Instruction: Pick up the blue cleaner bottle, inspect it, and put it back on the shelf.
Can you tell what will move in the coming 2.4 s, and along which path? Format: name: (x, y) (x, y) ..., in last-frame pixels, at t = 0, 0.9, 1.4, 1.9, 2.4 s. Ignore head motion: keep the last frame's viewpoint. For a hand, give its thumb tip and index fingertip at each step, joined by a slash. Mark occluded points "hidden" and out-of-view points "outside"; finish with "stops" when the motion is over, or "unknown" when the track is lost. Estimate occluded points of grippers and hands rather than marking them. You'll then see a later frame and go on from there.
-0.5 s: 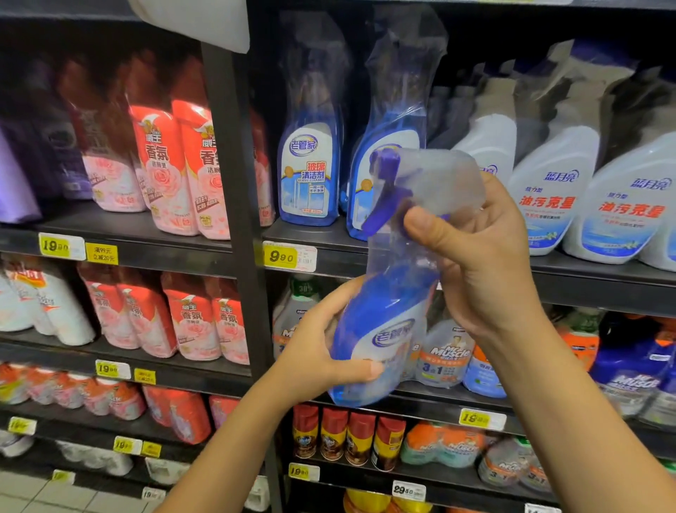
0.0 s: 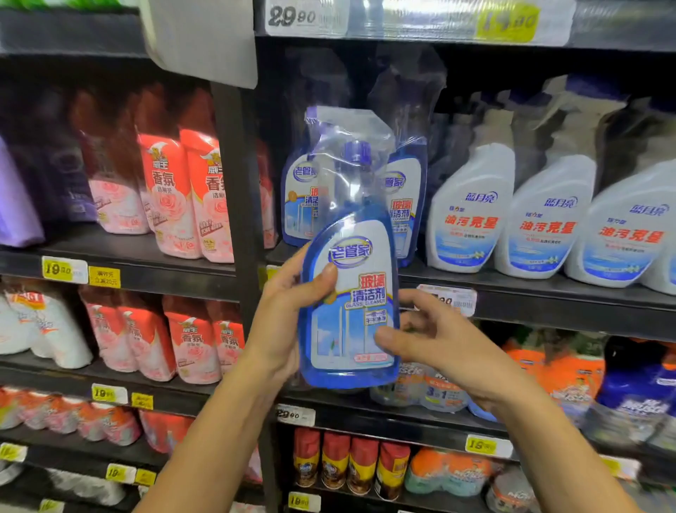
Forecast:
blue glass cleaner spray bottle: (349, 264) (322, 177) (325, 177) (320, 177) (315, 175)
left hand: (343, 278)/(347, 244) (322, 224)/(283, 172) (316, 222)/(284, 176) (312, 221)/(280, 186) (308, 220)/(278, 189)
right hand: (381, 335)/(372, 308) (337, 234)/(349, 231) (331, 232)/(356, 210) (324, 232)/(352, 204) (324, 236)/(349, 208)

